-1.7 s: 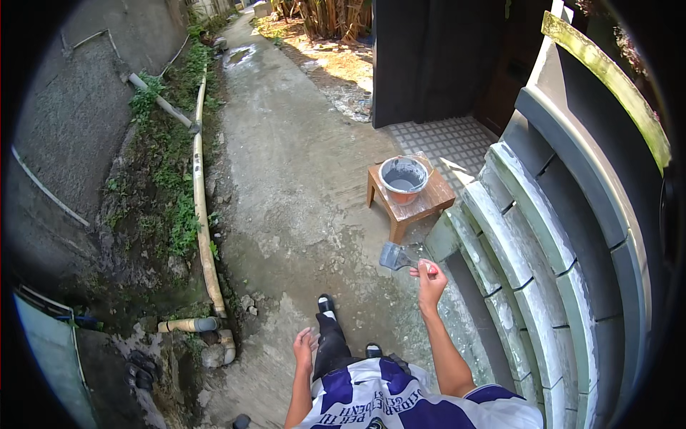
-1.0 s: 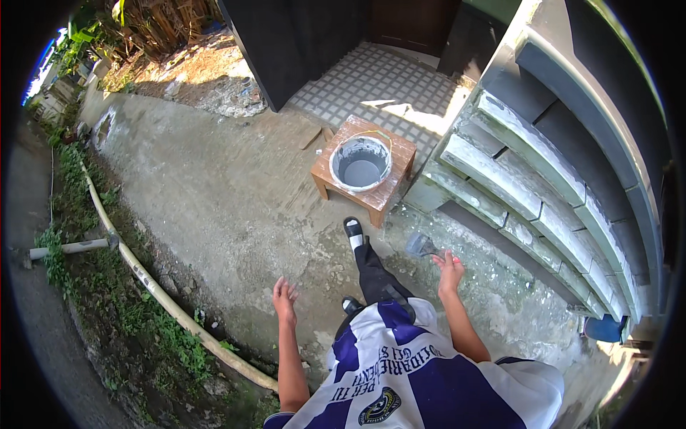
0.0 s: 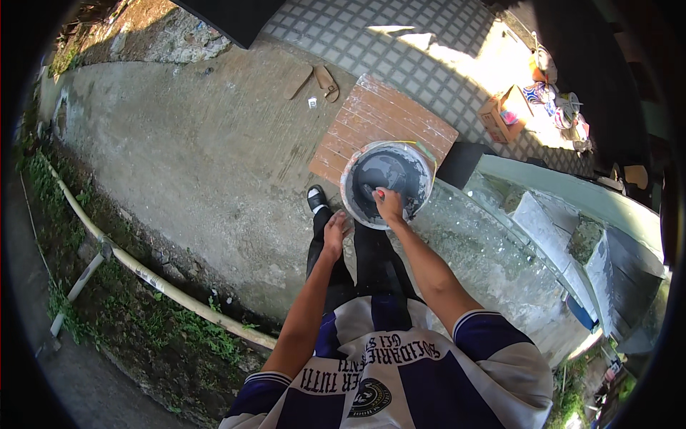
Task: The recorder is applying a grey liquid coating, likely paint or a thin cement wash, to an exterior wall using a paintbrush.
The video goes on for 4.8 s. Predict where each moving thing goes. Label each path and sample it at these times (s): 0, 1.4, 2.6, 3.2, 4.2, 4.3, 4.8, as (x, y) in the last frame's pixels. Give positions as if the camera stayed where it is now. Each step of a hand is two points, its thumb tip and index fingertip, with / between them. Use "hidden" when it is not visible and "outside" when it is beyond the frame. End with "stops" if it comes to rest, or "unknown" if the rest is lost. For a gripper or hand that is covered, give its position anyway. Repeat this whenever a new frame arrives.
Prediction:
paintbrush: (371, 192) (380, 188) (377, 189) (388, 185) (372, 188) (374, 183) (392, 197)
left hand: (342, 214)/(342, 211) (353, 220)/(352, 216) (330, 248)/(330, 241) (308, 269)/(310, 261) (321, 248)/(324, 242) (320, 248)/(324, 241) (297, 257)/(305, 248)
right hand: (374, 193)/(378, 190) (380, 200)/(378, 197) (386, 201)/(380, 196) (389, 200)/(387, 196) (378, 194)/(375, 189) (382, 196)/(380, 190) (408, 225)/(413, 215)

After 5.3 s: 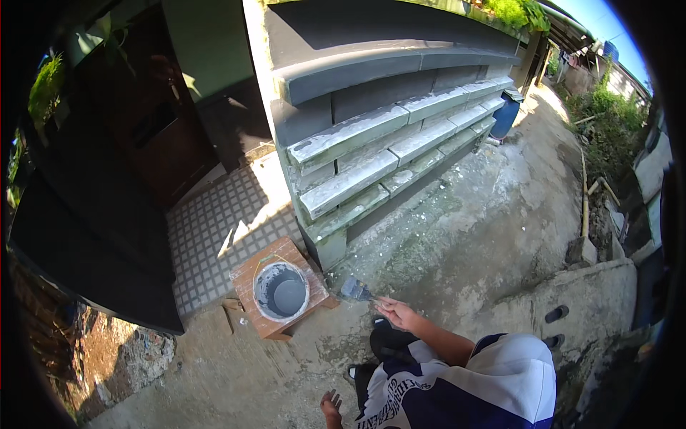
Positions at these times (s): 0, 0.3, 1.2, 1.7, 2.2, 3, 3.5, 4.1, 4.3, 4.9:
paintbrush: (360, 293) (413, 289) (523, 240) (541, 217) (552, 193) (526, 134) (502, 100) (488, 88) (484, 87) (482, 86)
left hand: (326, 394)/(326, 391) (327, 369)/(328, 366) (439, 260)/(437, 260) (442, 230)/(433, 232) (484, 191)/(478, 187) (484, 181)/(479, 184) (485, 163)/(479, 166) (502, 161)/(496, 168) (502, 169)/(496, 175) (494, 188)/(489, 193)
right hand: (384, 305)/(378, 299) (431, 305)/(425, 299) (522, 256)/(522, 249) (540, 226)/(542, 225) (553, 199)/(552, 200) (531, 139)/(530, 139) (508, 105)/(505, 104) (492, 92)/(490, 90) (488, 91)/(487, 89) (488, 91)/(485, 87)

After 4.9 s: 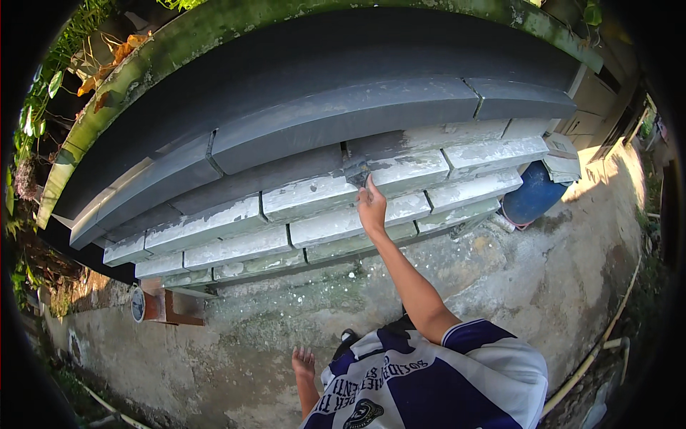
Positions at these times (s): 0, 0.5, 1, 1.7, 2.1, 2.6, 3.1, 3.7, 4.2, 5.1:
paintbrush: (358, 175) (377, 174) (410, 167) (383, 173) (397, 168) (407, 165) (404, 159) (369, 171) (440, 141) (404, 157)
left hand: (294, 350)/(297, 346) (295, 354)/(300, 349) (311, 347)/(315, 344) (320, 345)/(324, 343) (321, 347)/(323, 344) (311, 342)/(315, 340) (302, 348)/(308, 346) (305, 351)/(311, 349) (314, 348)/(318, 346) (310, 349)/(315, 347)
right hand: (366, 191)/(375, 176) (379, 189)/(386, 177) (407, 182)/(418, 173) (389, 192)/(393, 178) (400, 186)/(404, 175) (405, 184)/(416, 170) (397, 180)/(410, 164) (379, 190)/(382, 172) (442, 162)/(445, 150) (414, 177)/(416, 163)

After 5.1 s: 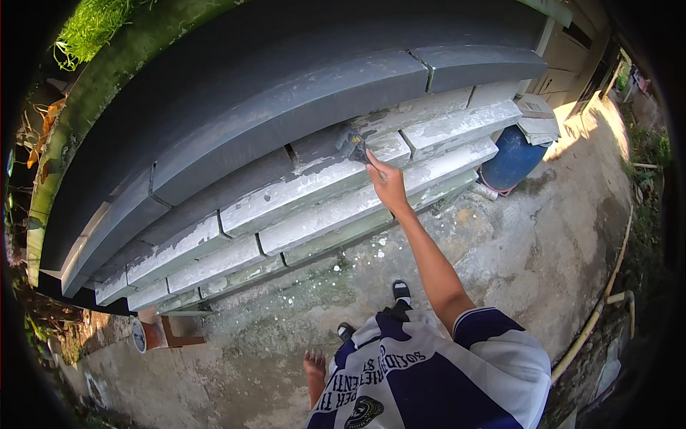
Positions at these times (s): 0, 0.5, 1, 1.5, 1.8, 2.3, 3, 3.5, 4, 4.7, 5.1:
paintbrush: (356, 148) (361, 137) (378, 132) (393, 118) (380, 134) (370, 139) (377, 125) (389, 123) (370, 130) (367, 137) (405, 130)
left hand: (304, 352)/(309, 349) (296, 361)/(302, 358) (303, 354)/(307, 351) (311, 343)/(314, 341) (317, 346)/(319, 343) (315, 341)/(316, 339) (306, 345)/(310, 343) (304, 347)/(309, 344) (298, 348)/(304, 346) (313, 358)/(315, 355) (308, 352)/(309, 349)
right hand: (370, 168)/(370, 152) (366, 161)/(377, 146) (372, 162)/(382, 146) (387, 140)/(396, 121) (387, 160)/(388, 142) (379, 168)/(381, 149) (376, 141)/(379, 126) (387, 141)/(397, 128) (375, 148)/(382, 136) (373, 152)/(376, 139) (407, 146)/(413, 137)

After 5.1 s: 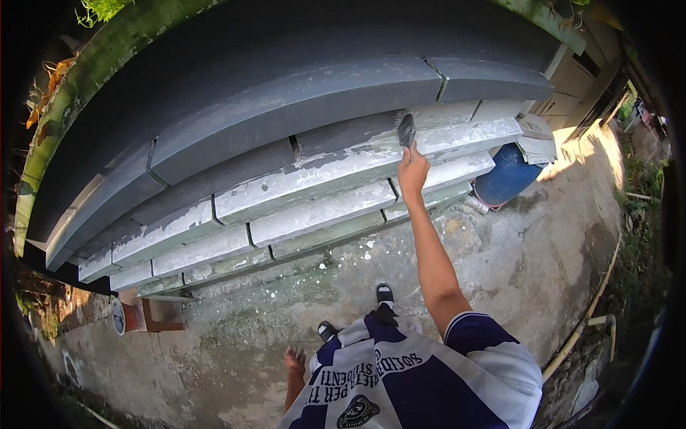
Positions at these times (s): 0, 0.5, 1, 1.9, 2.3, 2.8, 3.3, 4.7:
paintbrush: (406, 134) (402, 146) (394, 144) (367, 156) (364, 153) (365, 155) (371, 153) (309, 151)
left hand: (289, 348)/(290, 345) (291, 346)/(293, 343) (294, 349)/(295, 347) (294, 347)/(295, 346) (291, 344)/(293, 342) (296, 347)/(297, 344) (294, 343)/(297, 342) (276, 350)/(277, 349)
right hand: (407, 150)/(413, 143) (399, 157)/(403, 153) (396, 156)/(397, 155) (372, 166)/(377, 163) (363, 165)/(366, 164) (380, 168)/(385, 158) (382, 173)/(386, 157) (323, 173)/(324, 155)

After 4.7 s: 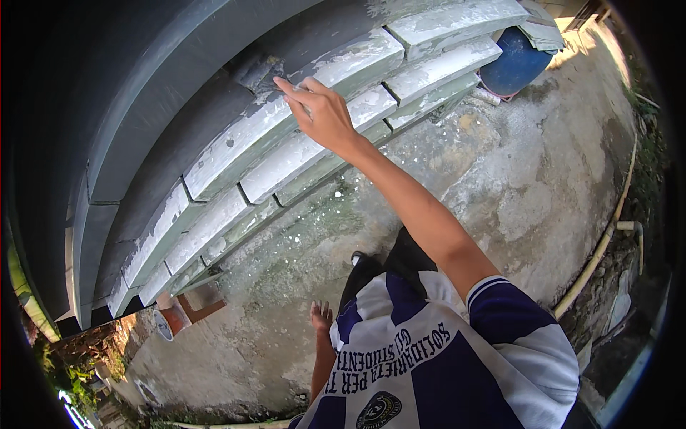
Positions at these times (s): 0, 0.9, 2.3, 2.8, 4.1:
paintbrush: (266, 77) (312, 39) outside outside (274, 46)
left hand: (313, 304)/(313, 301) (354, 277)/(355, 272) (368, 273)/(370, 268) (370, 273)/(372, 269) (378, 274)/(381, 272)
right hand: (295, 98)/(288, 76) (324, 77)/(317, 57) (394, 19)/(404, 4) (410, 19)/(413, 4) (295, 73)/(289, 54)

